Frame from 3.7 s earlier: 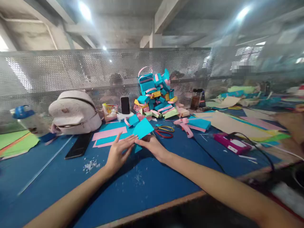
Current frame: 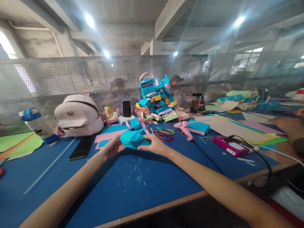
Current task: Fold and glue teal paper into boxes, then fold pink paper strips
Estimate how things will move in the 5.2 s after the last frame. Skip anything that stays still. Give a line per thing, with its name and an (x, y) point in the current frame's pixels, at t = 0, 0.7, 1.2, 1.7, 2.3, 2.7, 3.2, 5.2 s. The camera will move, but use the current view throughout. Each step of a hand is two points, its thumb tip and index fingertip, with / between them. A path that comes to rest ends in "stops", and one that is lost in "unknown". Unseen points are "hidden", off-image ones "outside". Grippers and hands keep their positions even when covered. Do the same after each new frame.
teal paper being folded into a box: (133, 139) (131, 139) (134, 131) (134, 144) (130, 139) (131, 141) (132, 141) (124, 161)
left hand: (121, 134)/(124, 134) (121, 134)/(125, 134) (119, 130)/(122, 128) (129, 139)/(131, 136) (123, 133)/(126, 132) (129, 137)/(132, 137) (133, 142)/(133, 138) unknown
right hand: (137, 149)/(136, 146) (139, 142)/(137, 136) (144, 130)/(141, 129) (140, 135)/(139, 129) (141, 141)/(139, 140) (140, 144)/(138, 143) (139, 144)/(137, 145) (136, 158)/(129, 158)

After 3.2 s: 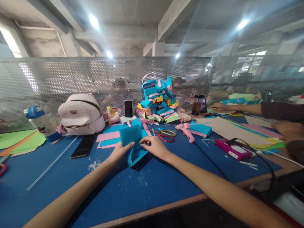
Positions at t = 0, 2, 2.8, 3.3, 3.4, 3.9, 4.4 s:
teal paper being folded into a box: (133, 141) (126, 161) (137, 136) (138, 138) (138, 139) (142, 144) (143, 147)
right hand: (141, 144)/(138, 145) (138, 158)/(131, 158) (142, 143)/(142, 143) (138, 142)/(142, 148) (140, 139)/(141, 147) (138, 146)/(143, 150) (139, 142)/(145, 148)

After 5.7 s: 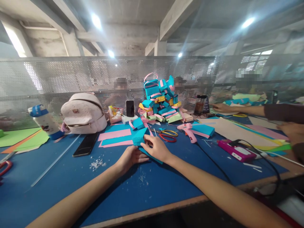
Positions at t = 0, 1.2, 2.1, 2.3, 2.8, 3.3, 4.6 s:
teal paper being folded into a box: (141, 140) (138, 135) (140, 144) (142, 153) (143, 156) (143, 153) (140, 143)
left hand: (141, 144)/(145, 144) (137, 141)/(132, 129) (132, 134)/(134, 131) (133, 133)/(137, 133) (130, 134)/(133, 128) (137, 141)/(135, 126) (135, 141)/(135, 129)
right hand: (142, 143)/(147, 146) (143, 137)/(142, 140) (144, 135)/(144, 135) (143, 142)/(142, 141) (142, 146)/(138, 145) (141, 139)/(138, 139) (142, 139)/(142, 140)

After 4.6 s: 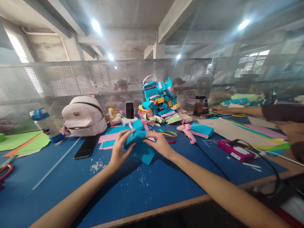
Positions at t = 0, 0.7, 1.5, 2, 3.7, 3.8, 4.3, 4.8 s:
teal paper being folded into a box: (139, 145) (140, 139) (142, 145) (142, 139) (139, 136) (139, 135) (138, 139) (132, 150)
left hand: (135, 142)/(134, 131) (135, 142)/(134, 141) (135, 140)/(131, 130) unknown
right hand: (141, 140)/(142, 142) (142, 140)/(141, 141) (142, 138)/(141, 145) (140, 144)/(138, 146) (141, 143)/(142, 145) (142, 141)/(143, 144) (140, 146)/(141, 146) (138, 155)/(138, 153)

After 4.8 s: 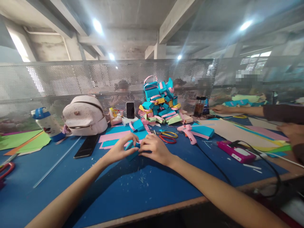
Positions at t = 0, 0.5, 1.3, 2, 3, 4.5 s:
teal paper being folded into a box: (133, 149) (134, 153) (141, 146) (142, 139) (139, 135) (138, 133)
left hand: (139, 148)/(137, 147) (138, 151)/(138, 155) (139, 147)/(140, 135) (139, 143)/(140, 139) unknown
right hand: (138, 154)/(139, 152) (138, 156)/(138, 153) (140, 142)/(143, 144) (144, 139)/(145, 142) (137, 146)/(138, 146) (137, 145)/(143, 151)

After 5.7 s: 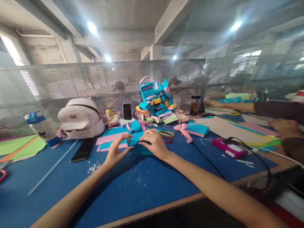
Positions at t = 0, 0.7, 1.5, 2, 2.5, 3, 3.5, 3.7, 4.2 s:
teal paper being folded into a box: (138, 142) (138, 143) (140, 147) (140, 148) (139, 147) (140, 147) (142, 148) (142, 147) (140, 147)
left hand: (134, 146)/(131, 142) (132, 144)/(131, 142) (135, 145)/(131, 131) (134, 145)/(138, 137) (133, 144)/(131, 130) (135, 145)/(129, 131) (138, 148)/(135, 134) (137, 148)/(131, 131) (132, 143)/(134, 141)
right hand: (138, 143)/(138, 142) (139, 142)/(139, 142) (139, 140)/(140, 141) (138, 143)/(139, 142) (139, 141)/(140, 142) (138, 141)/(139, 143) (140, 139)/(141, 140) (142, 135)/(143, 136) (138, 141)/(140, 142)

